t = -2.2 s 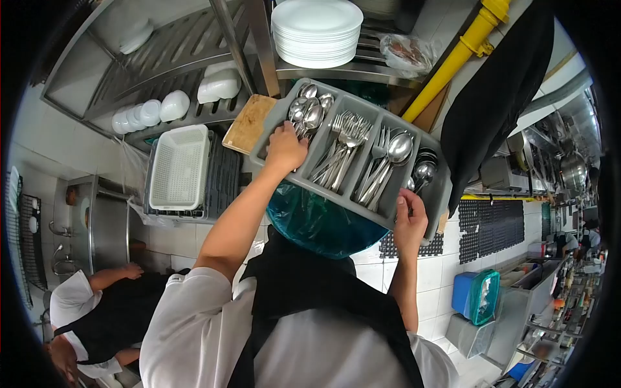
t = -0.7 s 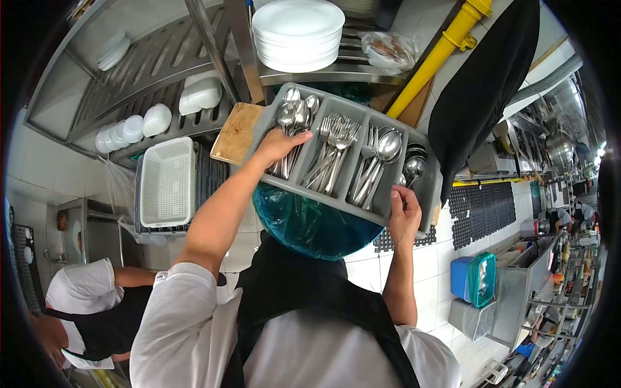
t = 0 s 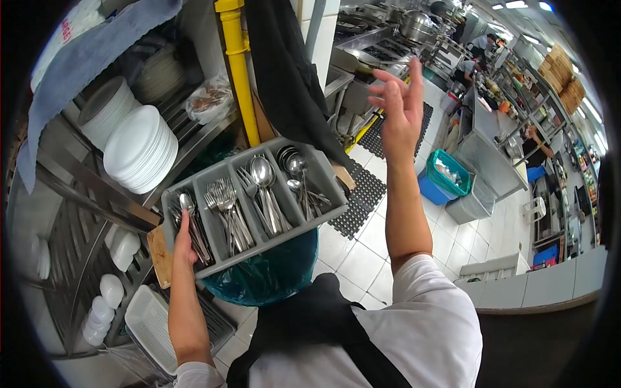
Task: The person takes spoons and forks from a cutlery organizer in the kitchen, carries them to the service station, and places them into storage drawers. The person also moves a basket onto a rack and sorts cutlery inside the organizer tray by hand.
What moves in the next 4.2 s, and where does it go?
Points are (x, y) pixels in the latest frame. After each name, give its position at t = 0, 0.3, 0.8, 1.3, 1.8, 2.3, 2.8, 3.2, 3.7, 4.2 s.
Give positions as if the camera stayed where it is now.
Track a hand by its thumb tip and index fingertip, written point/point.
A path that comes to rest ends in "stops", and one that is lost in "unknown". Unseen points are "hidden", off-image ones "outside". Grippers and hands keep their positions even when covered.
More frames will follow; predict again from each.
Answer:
bunch of metal spoons: (192, 225) (190, 227) (185, 229) (183, 225) (183, 220) (156, 222) (173, 263) (267, 302) (391, 354) (462, 328)
left hand: (187, 209)/(203, 213) (201, 224)/(205, 224) (189, 220)/(197, 220) (184, 220)/(191, 222) (187, 215)/(196, 218) (174, 229)/(182, 223) (180, 275)/(205, 257) (261, 319)/(291, 303) (372, 369)/(398, 334) (449, 340)/(460, 321)
right hand: (392, 84)/(409, 62) (230, 224)/(224, 216) (189, 234)/(191, 222) (187, 222)/(199, 218) (186, 227)/(199, 219) (167, 247)/(171, 225) (184, 289)/(188, 286) (280, 339)/(289, 339) (380, 378)/(398, 373) (453, 351)/(464, 345)

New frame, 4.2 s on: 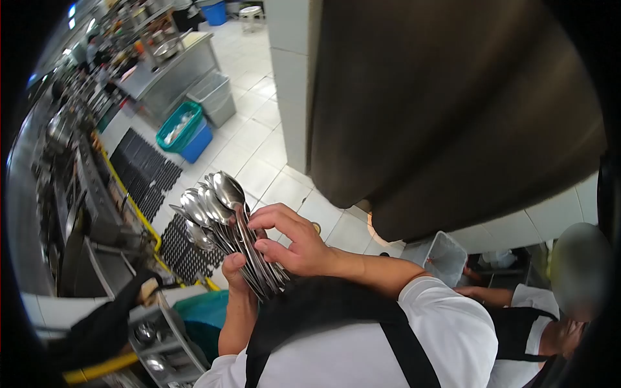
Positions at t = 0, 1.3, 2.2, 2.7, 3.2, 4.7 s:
bunch of metal spoons: (231, 231) (301, 83) (330, 50) (344, 65) (330, 69) (457, 79)
dark brown curtain: (446, 116) (420, 81) (430, 83) (428, 70) (482, 98) (533, 174)
left hand: (240, 257)/(242, 211) (290, 98)/(318, 97) (313, 52)/(338, 64) (325, 67)/(352, 83) (316, 74)/(342, 85) (447, 70)/(457, 91)
right hand: (263, 242)/(256, 226) (314, 93)/(316, 81) (389, 77)/(396, 71) (352, 55)/(353, 46) (431, 57)/(453, 56) (586, 165)/(596, 164)

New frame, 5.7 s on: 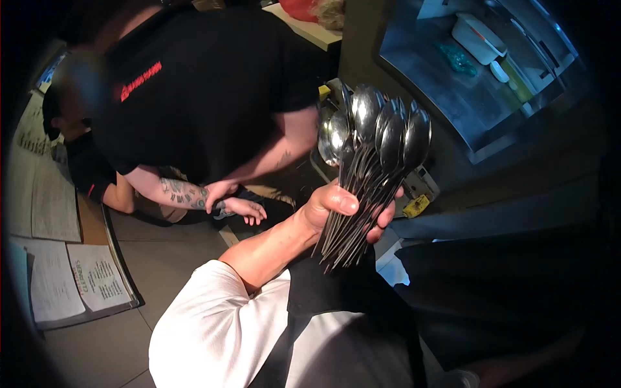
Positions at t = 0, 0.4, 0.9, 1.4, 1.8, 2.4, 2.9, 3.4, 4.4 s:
bunch of metal spoons: (369, 165) (345, 156) (275, 99) (237, 52) (199, 37) (173, 36) (175, 26) (176, 34) (125, 89)
dark brown curtain: (514, 301) (505, 307) (526, 217) hidden hidden hidden hidden (138, 157) (138, 157)
left hand: (348, 205)/(400, 192) (318, 192)/(372, 187) (265, 122)/(304, 109) (242, 59)/(256, 55) (207, 43)/(206, 38) (181, 35)/(179, 37) (180, 26)/(177, 27) (184, 40)/(181, 41) (129, 87)/(127, 90)

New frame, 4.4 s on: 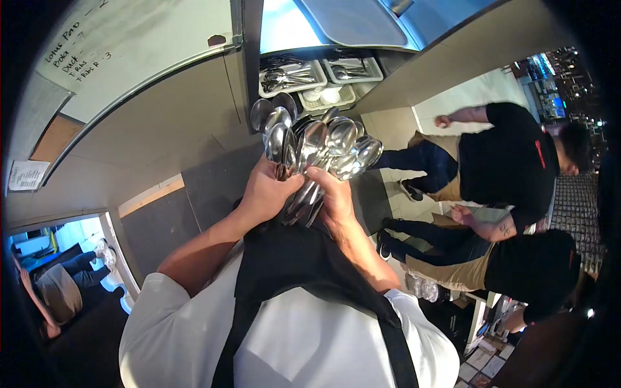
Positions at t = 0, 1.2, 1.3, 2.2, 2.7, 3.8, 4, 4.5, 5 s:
bunch of metal spoons: (310, 155) (269, 153) (268, 152) (275, 141) (289, 151) (318, 181) (314, 141) hidden hidden
left hand: (300, 175)/(301, 164) (288, 147)/(270, 143) (289, 145)/(270, 141) (291, 137)/(280, 135) (308, 163)/(304, 159) (321, 210)/(311, 188) (298, 184)/(283, 167) (264, 240)/(253, 248) (285, 241)/(285, 248)
right hand: (312, 172)/(309, 160) (286, 86)/(280, 72) (287, 86)/(283, 69) (293, 80)/(294, 65) (303, 106)/(270, 101) (309, 174)/(299, 172) (309, 136)/(305, 138) (326, 69)/(330, 70) (320, 77)/(322, 77)

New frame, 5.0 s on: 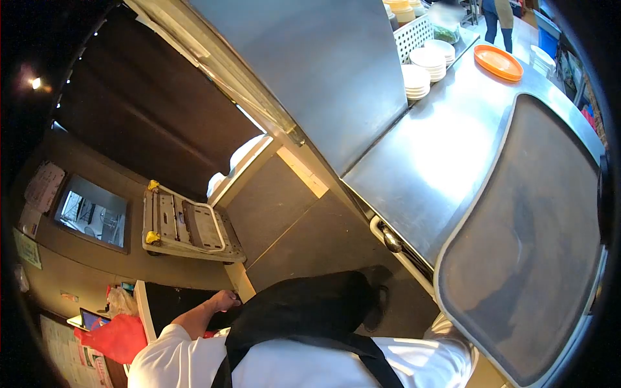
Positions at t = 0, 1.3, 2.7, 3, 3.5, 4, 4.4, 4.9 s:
dark brown curtain: (150, 107) (150, 107) (150, 107) (132, 100) (138, 137) (105, 189) (121, 206) hidden
left hand: (239, 304)/(235, 305) (254, 268)/(254, 267) (174, 159)/(177, 161) (153, 105)/(157, 102) (129, 107)/(124, 110) (150, 148)/(139, 148) (170, 153)/(172, 157) (168, 109)/(168, 111)
right hand: (471, 276)/(474, 278) (453, 271)/(462, 262) (179, 91)/(184, 82) (158, 106)/(160, 103) (189, 116)/(194, 117) (206, 107)/(209, 107) (195, 102)/(197, 103) (183, 67)/(184, 65)

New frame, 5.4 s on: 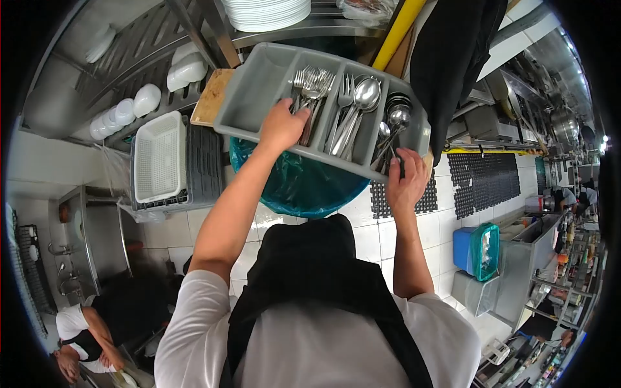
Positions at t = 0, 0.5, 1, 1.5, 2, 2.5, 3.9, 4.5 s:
bunch of metal forks: (310, 97) (310, 104) (309, 104) (309, 105) (303, 80) (329, 76) (340, 381) outside
left hand: (303, 110)/(290, 101) (327, 94)/(328, 107) (320, 102)/(324, 107) (321, 108)/(321, 109) (313, 80)/(320, 73) (356, 107)/(352, 69) (322, 386)/(329, 385) outside
right hand: (396, 162)/(401, 150) (395, 159)/(395, 153) (395, 162)/(395, 156) (395, 162)/(395, 158) (406, 163)/(408, 154) (383, 126)/(356, 114) outside outside

